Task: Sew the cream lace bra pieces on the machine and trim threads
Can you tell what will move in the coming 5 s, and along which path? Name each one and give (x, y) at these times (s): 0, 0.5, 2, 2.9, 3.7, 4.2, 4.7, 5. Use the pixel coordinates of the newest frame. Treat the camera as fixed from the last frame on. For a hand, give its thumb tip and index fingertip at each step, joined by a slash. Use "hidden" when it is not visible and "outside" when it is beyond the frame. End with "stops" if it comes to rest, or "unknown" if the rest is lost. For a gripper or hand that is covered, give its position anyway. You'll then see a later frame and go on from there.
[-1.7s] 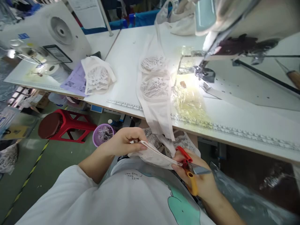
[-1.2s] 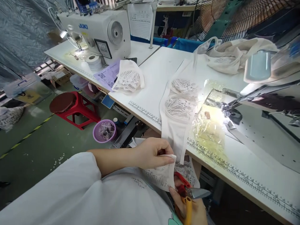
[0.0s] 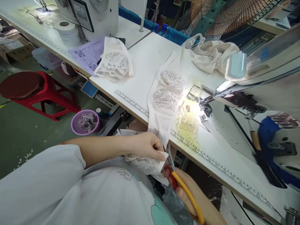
red and yellow handled scissors: (176, 177) (174, 175) (151, 169) (173, 177) (173, 177) (163, 176) (220, 209) (191, 190)
cream lace bra: (148, 164) (145, 160) (138, 153) (137, 159) (143, 158) (133, 151) (142, 170) (153, 157)
left hand: (168, 162)/(160, 160) (164, 159)/(158, 157) (155, 139)/(151, 134) (151, 154)/(145, 149) (153, 149)/(146, 146) (134, 125)/(126, 126) (105, 113)/(107, 117) (139, 135)/(140, 127)
right hand: (180, 189)/(169, 183) (175, 189)/(168, 183) (157, 168)/(154, 172) (176, 195)/(171, 187) (161, 191)/(158, 162) (157, 173)/(159, 176) (194, 203)/(193, 206) (192, 195)/(195, 198)

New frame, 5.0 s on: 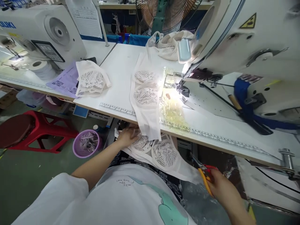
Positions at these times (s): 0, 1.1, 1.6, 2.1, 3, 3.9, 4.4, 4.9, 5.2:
red and yellow handled scissors: (202, 172) hidden (203, 156) (164, 158) (162, 160) (159, 153) (151, 139) (157, 132) (154, 132)
cream lace bra: (157, 153) hidden (168, 166) stops
cream lace bra: (146, 92) hidden (145, 139) (138, 145) (128, 159) (132, 160) (146, 152) (160, 153) (159, 154)
cream lace bra: (162, 45) hidden (153, 90) stops
left hand: (137, 138)/(136, 129) (134, 124)/(140, 105) (138, 123)/(155, 125) (111, 133)/(116, 129) (123, 132)/(119, 144) (127, 158)/(124, 159) (131, 148)/(133, 142) (146, 143)/(140, 141) (148, 143)/(145, 140)

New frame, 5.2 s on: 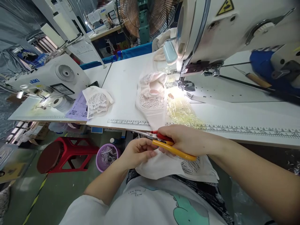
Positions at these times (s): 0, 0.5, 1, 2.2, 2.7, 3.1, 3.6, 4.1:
red and yellow handled scissors: (162, 141) (158, 143) hidden (193, 158) (194, 162) (195, 165) (196, 169) hidden
cream lace bra: (171, 166) (170, 168) (159, 169) (173, 174) (176, 163) (175, 165) (164, 165) (160, 170)
left hand: (158, 154)/(156, 150) (160, 153)/(160, 152) (158, 151)/(155, 154) (173, 165)/(169, 157) (154, 156)/(151, 157) (167, 166)/(163, 164) (150, 159)/(150, 160) (159, 152)/(159, 139)

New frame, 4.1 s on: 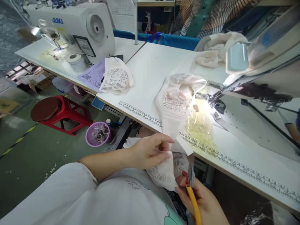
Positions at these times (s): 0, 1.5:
left hand: (167, 155)/(175, 143) (184, 166)/(178, 164)

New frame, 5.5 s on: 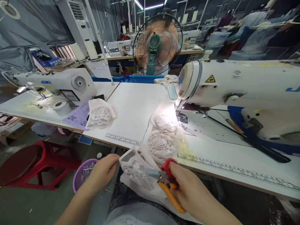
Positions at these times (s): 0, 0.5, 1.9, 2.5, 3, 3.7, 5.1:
red and yellow handled scissors: (165, 180) (176, 189) (170, 171) (166, 172) (195, 178) (178, 211) hidden
cream lace bra: (140, 172) (146, 197) (165, 199) (166, 200) (155, 192) (155, 195) (168, 193)
left hand: (121, 167)/(127, 162) (135, 187)/(136, 186) (163, 185)/(156, 181) (167, 185)/(162, 182) (160, 174)/(154, 180) (157, 173)/(150, 179) (148, 185)/(146, 185)
right hand: (172, 183)/(173, 184) (183, 195)/(181, 194) (165, 180)/(174, 178) (169, 184)/(174, 180) (180, 185)/(180, 181) (165, 212)/(170, 220) unknown

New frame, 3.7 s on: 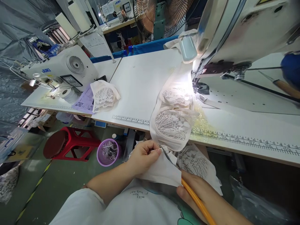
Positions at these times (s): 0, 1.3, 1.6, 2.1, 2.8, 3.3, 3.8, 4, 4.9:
red and yellow handled scissors: (187, 184) hidden (242, 185) (184, 176) (204, 186) (215, 159) (217, 155) (207, 178) (205, 180)
cream lace bra: (162, 171) (177, 168) (179, 169) (159, 169) (166, 176) (187, 181) (179, 180) (171, 178) (167, 178)
left hand: (164, 151)/(157, 156) (156, 161)/(154, 161) (162, 167)/(161, 166) (153, 166)/(152, 165) (167, 162)/(166, 153) (195, 171)/(196, 144) (192, 169)/(187, 172) (186, 163)/(179, 166) (181, 161)/(172, 163)

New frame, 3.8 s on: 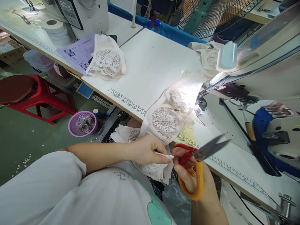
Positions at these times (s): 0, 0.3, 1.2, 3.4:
red and yellow handled scissors: (198, 159) (176, 173) (172, 173) (197, 185)
cream lace bra: (155, 169) (149, 166) (145, 164) (145, 158)
left hand: (170, 163)/(163, 164) (168, 158)/(159, 158) (164, 155)/(155, 154) (112, 146)/(120, 144)
right hand: (178, 167)/(176, 158) (183, 189)/(170, 180) (168, 179)/(171, 183) (193, 182)/(200, 191)

